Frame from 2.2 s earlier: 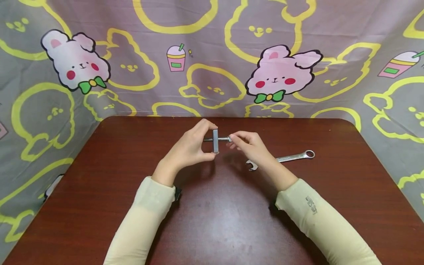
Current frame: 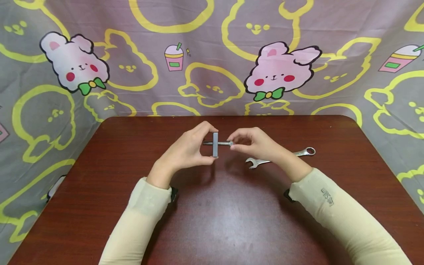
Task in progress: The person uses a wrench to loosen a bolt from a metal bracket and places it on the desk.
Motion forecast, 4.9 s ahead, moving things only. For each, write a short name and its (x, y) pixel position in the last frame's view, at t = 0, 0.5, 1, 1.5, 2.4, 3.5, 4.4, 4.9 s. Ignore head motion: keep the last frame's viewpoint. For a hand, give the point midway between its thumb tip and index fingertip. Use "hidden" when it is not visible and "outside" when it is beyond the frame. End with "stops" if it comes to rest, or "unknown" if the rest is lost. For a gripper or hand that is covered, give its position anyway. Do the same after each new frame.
right hand: (230, 146) (231, 141) (233, 140) (231, 145) (229, 139) (234, 140) (229, 136) (230, 138)

